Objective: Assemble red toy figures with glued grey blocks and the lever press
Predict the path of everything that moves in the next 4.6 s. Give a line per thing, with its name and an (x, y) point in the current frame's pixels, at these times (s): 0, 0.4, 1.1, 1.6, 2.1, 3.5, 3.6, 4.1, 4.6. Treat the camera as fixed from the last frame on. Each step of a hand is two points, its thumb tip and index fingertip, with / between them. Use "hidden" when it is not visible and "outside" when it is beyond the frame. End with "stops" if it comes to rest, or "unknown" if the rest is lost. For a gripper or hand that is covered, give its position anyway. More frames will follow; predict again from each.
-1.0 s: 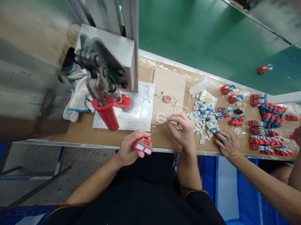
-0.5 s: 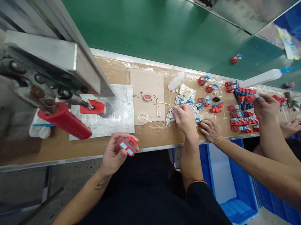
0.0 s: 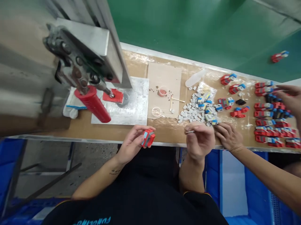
red toy figure with blue windows: (148, 138) (149, 142) (149, 144) (149, 146) (149, 149) (152, 156) (152, 154) (153, 149) (151, 148)
small grey block: (190, 132) (159, 147) (152, 149) (152, 150) (152, 154) (153, 152) (153, 151) (152, 149) hidden
left hand: (144, 136)/(148, 132) (147, 136)/(152, 137) (154, 157)/(154, 142) (154, 156)/(156, 144) (155, 160)/(153, 143) (156, 166)/(153, 153) (156, 165)/(152, 152) (150, 156)/(151, 150) (146, 147)/(151, 150)
right hand: (205, 130)/(204, 131) (157, 146)/(156, 152) (153, 149)/(148, 155) (154, 151)/(151, 156) (156, 155)/(155, 142) (151, 166)/(151, 153) (150, 163)/(151, 151) (154, 155)/(159, 144) (152, 151)/(150, 145)

